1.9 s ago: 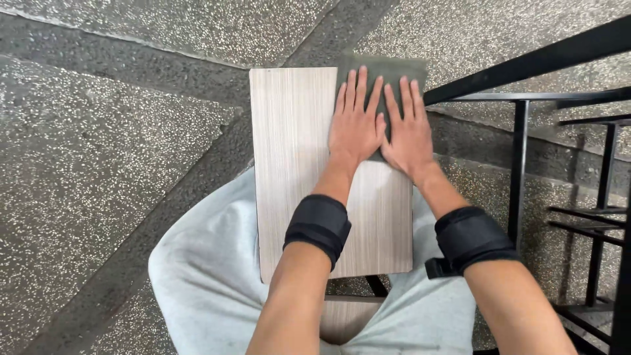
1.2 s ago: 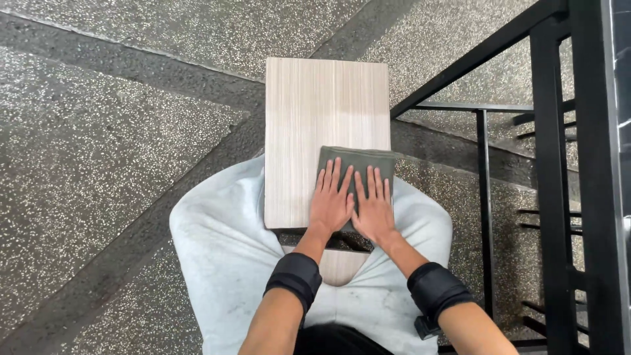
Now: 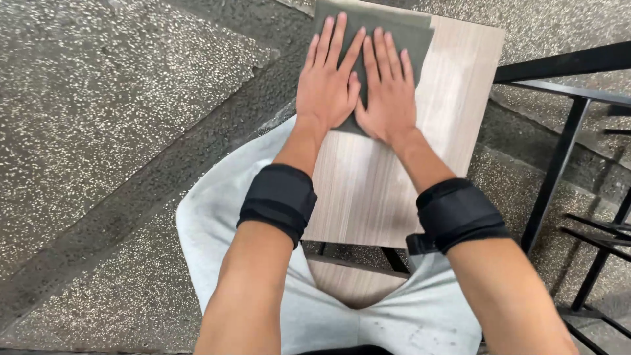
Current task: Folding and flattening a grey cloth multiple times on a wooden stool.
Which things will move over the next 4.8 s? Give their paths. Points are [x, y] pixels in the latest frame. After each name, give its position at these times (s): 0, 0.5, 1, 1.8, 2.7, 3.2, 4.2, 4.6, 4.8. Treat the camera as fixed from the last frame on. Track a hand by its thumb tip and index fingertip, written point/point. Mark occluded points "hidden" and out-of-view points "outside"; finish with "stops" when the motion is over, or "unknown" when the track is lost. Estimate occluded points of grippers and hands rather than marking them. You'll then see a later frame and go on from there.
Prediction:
folded grey cloth: [368, 69] [373, 20] [378, 121] [388, 205] [457, 64] [442, 182] [381, 151] [381, 66] [381, 51]
left hand: [355, 75]/[362, 28] [374, 3]/outside [371, 132]/[375, 90] [385, 212]/[381, 174] [453, 60]/[464, 9] [438, 191]/[448, 152] [374, 162]/[383, 120] [373, 78]/[379, 25] [376, 55]/[380, 4]

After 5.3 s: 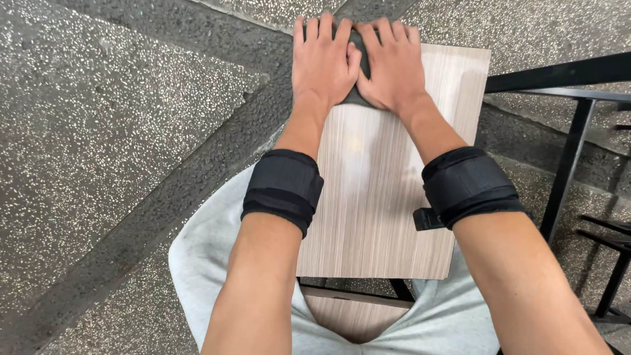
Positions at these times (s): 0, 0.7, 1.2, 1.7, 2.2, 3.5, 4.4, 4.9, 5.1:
folded grey cloth: [357, 49] [358, 43] [360, 52] [360, 194] [360, 259] [360, 228] [376, 204] stops
wooden stool with black legs: [382, 161] [382, 161] [382, 161] [382, 161] [382, 161] [382, 161] [386, 183] [388, 123] [393, 151]
left hand: [353, 48]/[345, 23] [357, 21]/[346, 23] [360, 51]/[352, 16] [356, 193]/[353, 157] [356, 259]/[350, 215] [320, 272]/[357, 219] [297, 143]/[303, 149] [300, 85]/[300, 93] [303, 117]/[286, 111]
right hand: [352, 53]/[357, 26] [356, 35]/[362, 29] [359, 60]/[368, 25] [356, 202]/[365, 166] [353, 274]/[363, 229] [362, 273]/[354, 227] [487, 155]/[456, 172] [468, 103]/[459, 123] [461, 146]/[482, 138]

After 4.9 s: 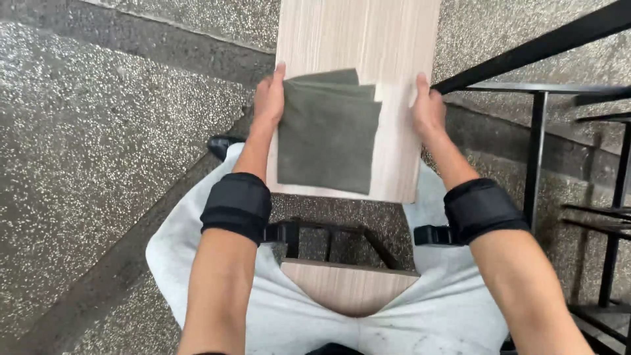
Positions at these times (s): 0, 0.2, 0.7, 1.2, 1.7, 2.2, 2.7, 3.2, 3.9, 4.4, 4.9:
wooden stool with black legs: [353, 91] [356, 106] [382, 175] [382, 175] [382, 175] [382, 175] [382, 175] [382, 175] [382, 175] [355, 99] [357, 105]
left hand: [279, 68]/[282, 82] [282, 90]/[270, 95] [278, 168]/[259, 146] [159, 275]/[148, 234] [148, 296]/[141, 256] [173, 276]/[167, 242] [189, 302]/[186, 268] [173, 335]/[169, 299] [209, 225]/[209, 201] [286, 129]/[255, 116] [287, 127]/[266, 114]
right hand: [420, 77]/[419, 100] [417, 108]/[436, 106] [435, 205]/[471, 154] [511, 248]/[542, 203] [621, 257]/outside outside [627, 317]/outside outside [490, 244]/[509, 212] [394, 149]/[414, 149] [404, 141]/[415, 160]

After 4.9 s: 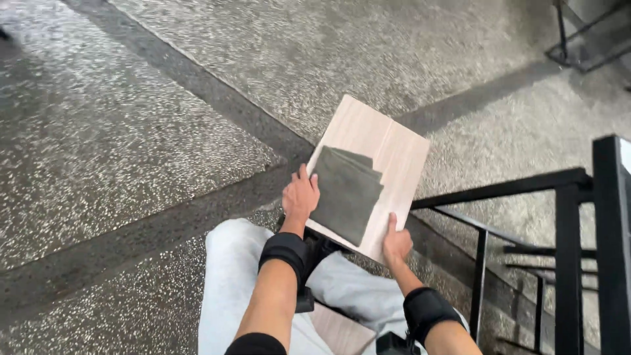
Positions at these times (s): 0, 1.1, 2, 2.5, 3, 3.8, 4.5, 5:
folded grey cloth: [344, 195] [344, 195] [344, 195] [347, 176] [355, 114] [349, 150] [375, 230] [390, 189]
wooden stool with black legs: [364, 177] [360, 151] [369, 169] [359, 172] stops
left hand: [315, 175]/[301, 163] [311, 169]/[296, 160] [318, 178]/[304, 162] [343, 179]/[345, 155] [349, 117]/[352, 94] [343, 156]/[346, 134] [372, 239]/[376, 214] [392, 194]/[398, 172]
right hand: [392, 212]/[396, 233] [405, 176]/[408, 192] [407, 209]/[411, 221] [342, 192]/[351, 167] [349, 128]/[357, 105] [344, 167]/[353, 144] [370, 253]/[381, 226] [390, 206]/[402, 184]

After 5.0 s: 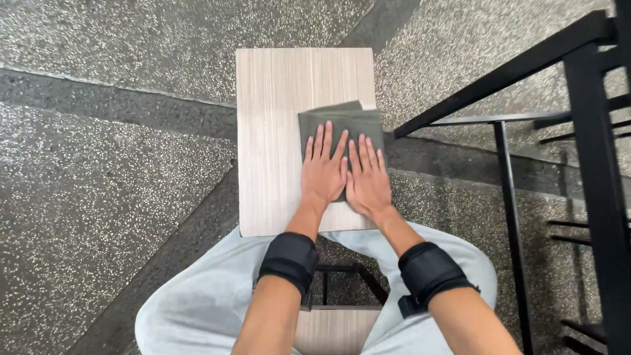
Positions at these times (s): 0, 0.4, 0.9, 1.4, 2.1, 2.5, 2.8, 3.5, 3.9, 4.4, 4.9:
folded grey cloth: [342, 153] [334, 87] [333, 55] [336, 71] [339, 216] [336, 229] [326, 211] [283, 76] [281, 63] [290, 136] [341, 222]
left hand: [345, 158]/[344, 129] [339, 96]/[338, 68] [334, 55]/[332, 36] [338, 74]/[336, 44] [329, 222]/[335, 191] [334, 238]/[323, 205] [323, 219]/[304, 191] [279, 78]/[279, 49] [277, 58]/[277, 36] [283, 139]/[281, 111] [335, 223]/[339, 190]
right hand: [348, 172]/[354, 141] [342, 110]/[347, 79] [338, 70]/[340, 39] [341, 85]/[345, 56] [326, 248]/[344, 216] [340, 241]/[329, 213] [324, 221]/[313, 190] [281, 82]/[284, 52] [280, 63]/[284, 36] [287, 144]/[289, 114] [337, 227]/[345, 196]

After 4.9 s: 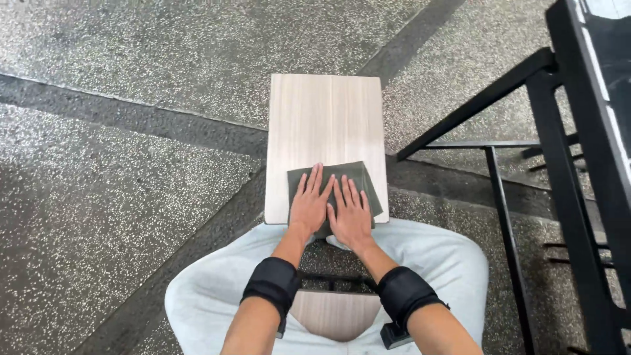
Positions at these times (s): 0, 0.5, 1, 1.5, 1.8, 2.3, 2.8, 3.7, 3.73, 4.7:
folded grey cloth: [332, 198] [345, 174] [344, 101] [344, 77] [345, 113] [333, 193] [294, 182] [283, 97] [284, 94] [289, 122]
left hand: [327, 203]/[332, 175] [346, 172]/[346, 147] [345, 98]/[347, 74] [347, 71]/[346, 52] [352, 110]/[353, 85] [330, 193]/[333, 170] [289, 177]/[285, 152] [270, 89]/[264, 67] [269, 86]/[263, 64] [281, 115]/[278, 90]
right hand: [329, 206]/[337, 180] [350, 176]/[364, 151] [350, 101]/[363, 78] [350, 75]/[365, 54] [354, 113]/[371, 94] [334, 202]/[350, 180] [296, 190]/[305, 163] [274, 99]/[280, 72] [274, 95]/[279, 68] [286, 126]/[294, 99]

